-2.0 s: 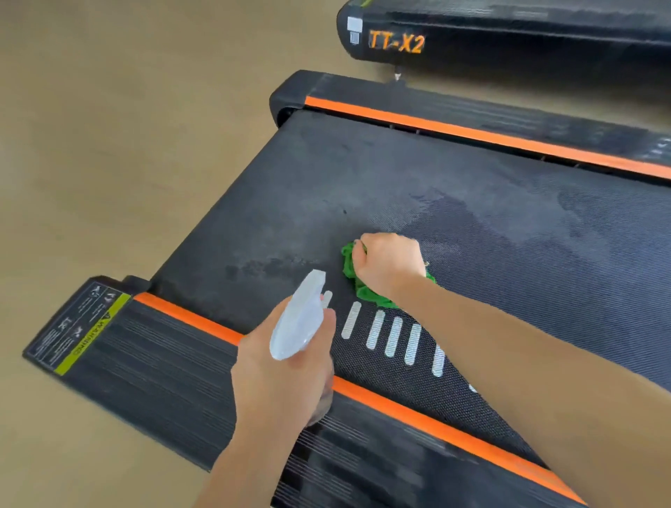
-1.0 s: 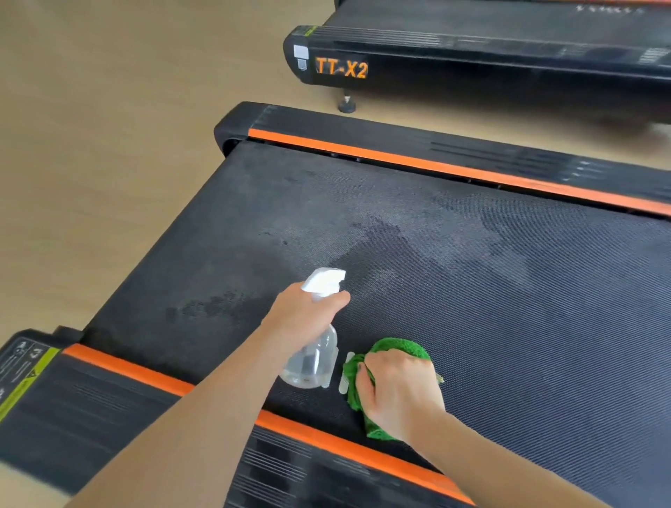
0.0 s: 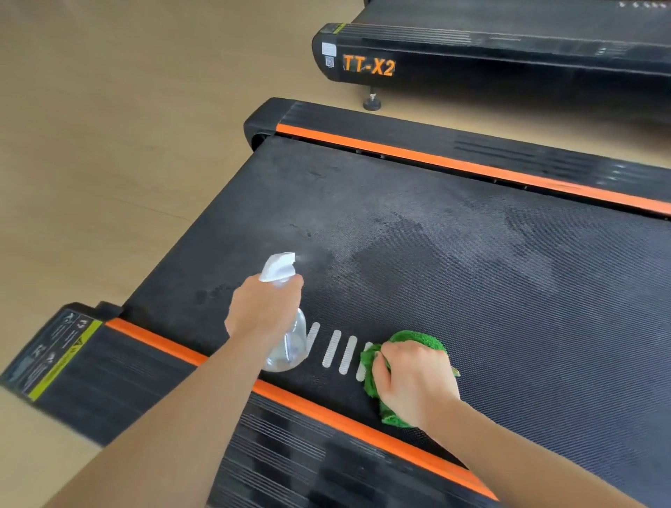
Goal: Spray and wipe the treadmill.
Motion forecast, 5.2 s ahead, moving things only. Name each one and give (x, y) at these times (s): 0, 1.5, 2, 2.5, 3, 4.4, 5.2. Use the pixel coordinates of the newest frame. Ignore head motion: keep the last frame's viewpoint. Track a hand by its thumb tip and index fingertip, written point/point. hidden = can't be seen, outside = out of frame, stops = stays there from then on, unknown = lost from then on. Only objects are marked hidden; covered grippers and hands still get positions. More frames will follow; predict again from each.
clear spray bottle with white trigger: (282, 314) hidden hidden (260, 334) (220, 296) (169, 293) (205, 288)
green cleaning cloth: (406, 375) (405, 257) (380, 273) (336, 307) (295, 240) (290, 238) (318, 262)
right hand: (381, 354)/(396, 373) (396, 228)/(398, 244) (361, 248)/(369, 263) (314, 293)/(332, 303) (279, 217)/(290, 232) (274, 216)/(282, 228) (301, 245)/(310, 257)

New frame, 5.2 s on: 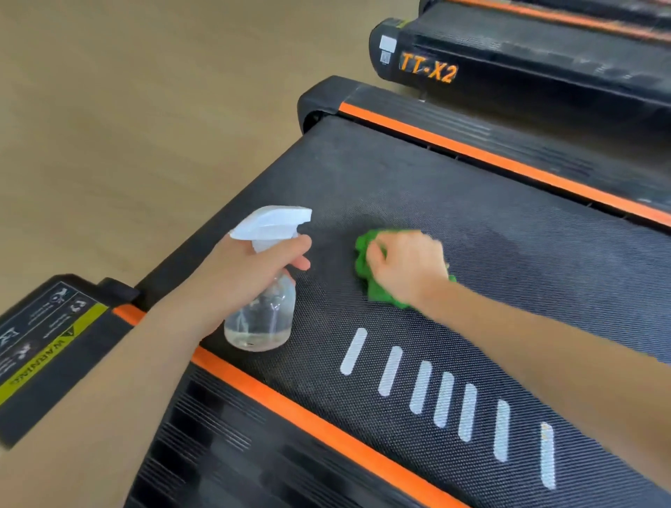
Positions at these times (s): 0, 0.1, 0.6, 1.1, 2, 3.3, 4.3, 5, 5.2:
clear spray bottle with white trigger: (264, 281) (278, 281) (283, 287) (282, 287) (276, 282) (220, 284) (202, 281) (142, 317) (134, 337)
green cleaning cloth: (396, 268) (403, 321) (428, 240) (415, 243) (371, 287) (340, 280) (372, 315) stops
left hand: (309, 236)/(307, 239) (324, 239)/(323, 242) (326, 241)/(327, 250) (324, 247)/(324, 256) (317, 238)/(315, 244) (262, 229)/(263, 244) (230, 222)/(231, 243) (219, 269)/(196, 300) (214, 280)/(197, 312)
right hand: (377, 243)/(385, 260) (378, 298)/(400, 317) (414, 213)/(419, 230) (396, 212)/(408, 232) (342, 262)/(364, 277) (314, 249)/(333, 264) (349, 287)/(374, 309) (351, 282)/(373, 305) (354, 279)/(372, 305)

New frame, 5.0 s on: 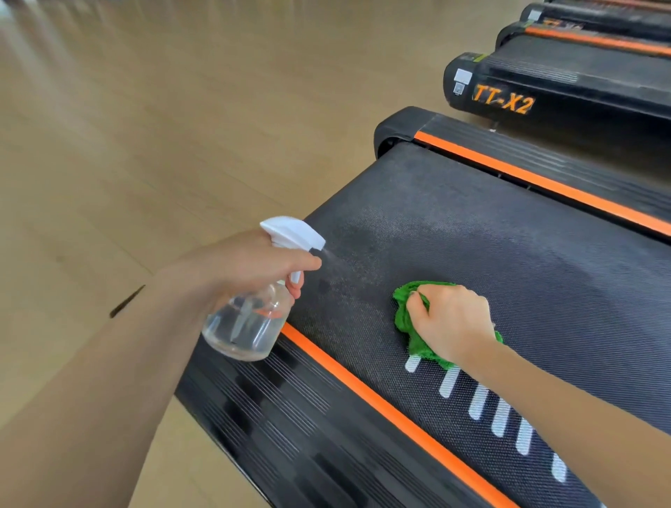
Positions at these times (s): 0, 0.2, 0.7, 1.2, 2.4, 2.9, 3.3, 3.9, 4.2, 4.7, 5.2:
clear spray bottle with white trigger: (262, 291) (256, 304) (216, 338) (259, 274) (241, 267) (240, 267) (244, 267) (248, 269) (237, 271) stops
green cleaning cloth: (436, 323) (439, 323) (436, 337) (362, 292) (376, 356) (355, 356) (359, 342) (365, 321) (322, 306) (424, 392) (317, 296)
left hand: (319, 262)/(302, 284) (316, 270)/(302, 293) (283, 306)/(262, 330) (292, 231)/(290, 246) (266, 222)/(268, 236) (263, 221)/(265, 235) (269, 222)/(269, 237) (277, 226)/(275, 240) (261, 223)/(262, 240) (260, 223)/(263, 239) (255, 224)/(257, 241)
right hand: (418, 292)/(438, 315) (421, 289)/(437, 314) (420, 301)/(434, 327) (335, 262)/(359, 280) (345, 347)/(377, 356) (319, 322)/(354, 349) unknown

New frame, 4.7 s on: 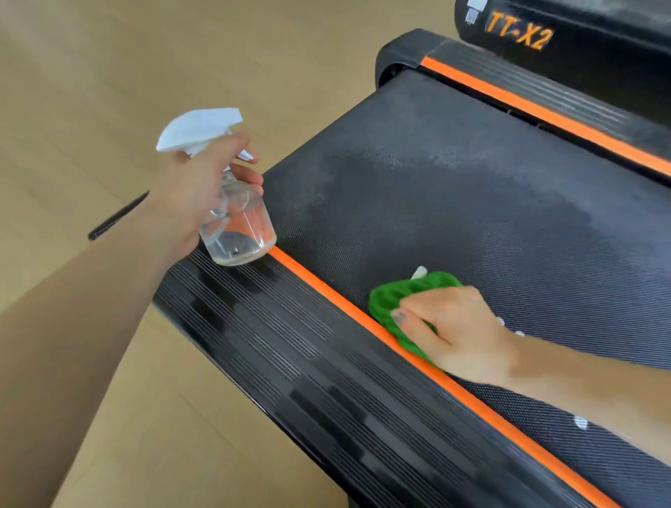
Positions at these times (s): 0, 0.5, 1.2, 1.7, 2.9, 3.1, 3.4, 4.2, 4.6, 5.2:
clear spray bottle with white trigger: (223, 189) (220, 190) (188, 183) (181, 181) (171, 125) (194, 99) (233, 73) (262, 104) (268, 102) (276, 92)
green cleaning cloth: (419, 316) (312, 225) (312, 205) (282, 193) (275, 186) (302, 141) (299, 149) (339, 140) (338, 144) (308, 152)
left hand: (250, 133)/(253, 156) (244, 136)/(247, 157) (207, 130)/(214, 148) (203, 125)/(209, 148) (212, 100)/(208, 109) (241, 67)/(237, 96) (270, 57)/(266, 72) (299, 104)/(287, 116) (306, 94)/(300, 111) (307, 86)/(303, 103)
right hand: (400, 301)/(428, 326) (279, 185)/(299, 216) (284, 160)/(301, 193) (258, 154)/(273, 180) (244, 179)/(260, 200) (286, 116)/(296, 138) (283, 135)/(285, 153) (333, 118)/(339, 138) (333, 120)/(339, 139) (306, 129)/(309, 149)

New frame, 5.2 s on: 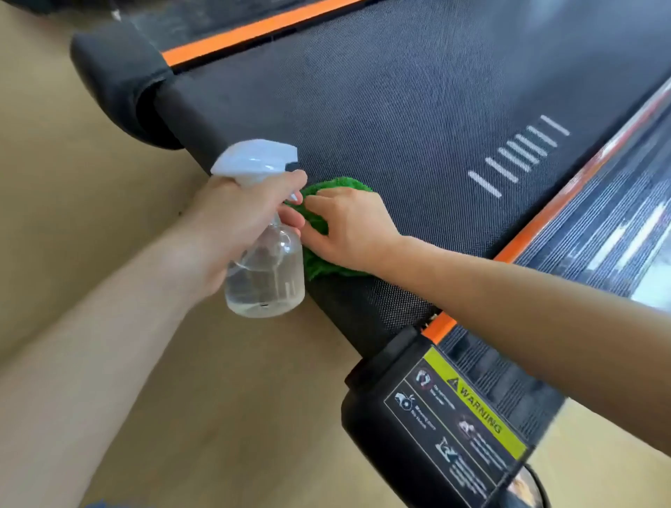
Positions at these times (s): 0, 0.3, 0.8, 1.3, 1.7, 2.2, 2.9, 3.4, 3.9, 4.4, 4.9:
clear spray bottle with white trigger: (262, 231) (294, 279) (317, 339) (311, 336) (292, 355) (284, 350) (253, 279) (270, 272) (272, 271) (242, 272) (213, 262)
green cleaning cloth: (335, 227) (406, 246) (442, 211) (448, 212) (449, 213) (445, 212) (354, 331) (470, 254) (422, 280) (351, 325) (354, 309)
left hand: (312, 178)/(305, 199) (367, 245)/(345, 270) (373, 338)/(367, 330) (371, 325)/(346, 323) (358, 350)/(329, 345) (359, 341)/(327, 341) (309, 242)/(284, 260) (328, 238)/(302, 253) (332, 235)/(306, 248) (311, 234)/(283, 252) (267, 221)/(246, 237)
right hand: (296, 220)/(326, 227) (375, 240)/(401, 244) (430, 177)/(445, 195) (431, 177)/(448, 200) (431, 178)/(451, 202) (430, 179)/(449, 200) (318, 357)/(348, 344) (441, 235)/(479, 247) (397, 282)/(421, 283) (322, 356)/(344, 341) (313, 344)/(334, 329)

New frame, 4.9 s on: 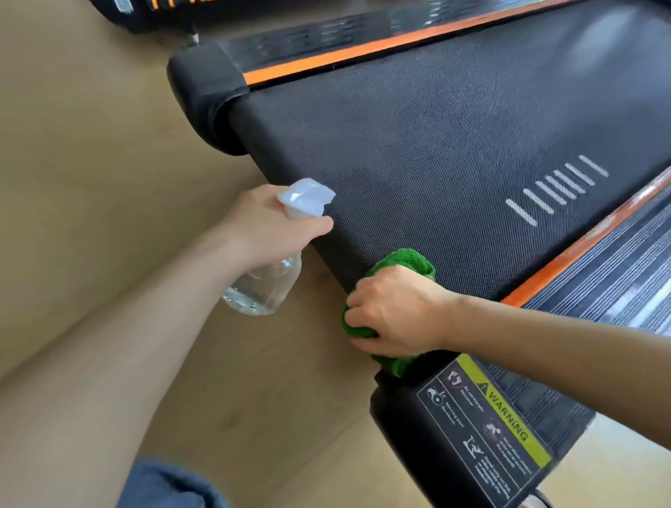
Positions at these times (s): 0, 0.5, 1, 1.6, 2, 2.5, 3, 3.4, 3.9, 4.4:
clear spray bottle with white trigger: (278, 248) (258, 245) (227, 245) (227, 209) (253, 194) (249, 191) (228, 193) (253, 186) (299, 184) (295, 191)
green cleaning cloth: (390, 309) (353, 266) (336, 230) (377, 286) (377, 287) (336, 218) (332, 234) (319, 183) (375, 241) (388, 177)
left hand: (328, 219)/(307, 231) (305, 211)/(289, 226) (259, 201)/(253, 225) (236, 158)/(236, 178) (267, 144)/(266, 160) (258, 141)/(260, 160) (242, 140)/(240, 163) (266, 147)/(264, 165) (314, 138)/(312, 157) (312, 146)/(311, 160)
right hand: (350, 336)/(370, 325) (329, 291)/(342, 280) (308, 235)/(329, 236) (347, 300)/(371, 295) (347, 298)/(373, 294) (306, 218)/(326, 218) (306, 244)/(326, 239) (284, 164)/(304, 171) (353, 238)/(379, 243) (367, 154)/(381, 176)

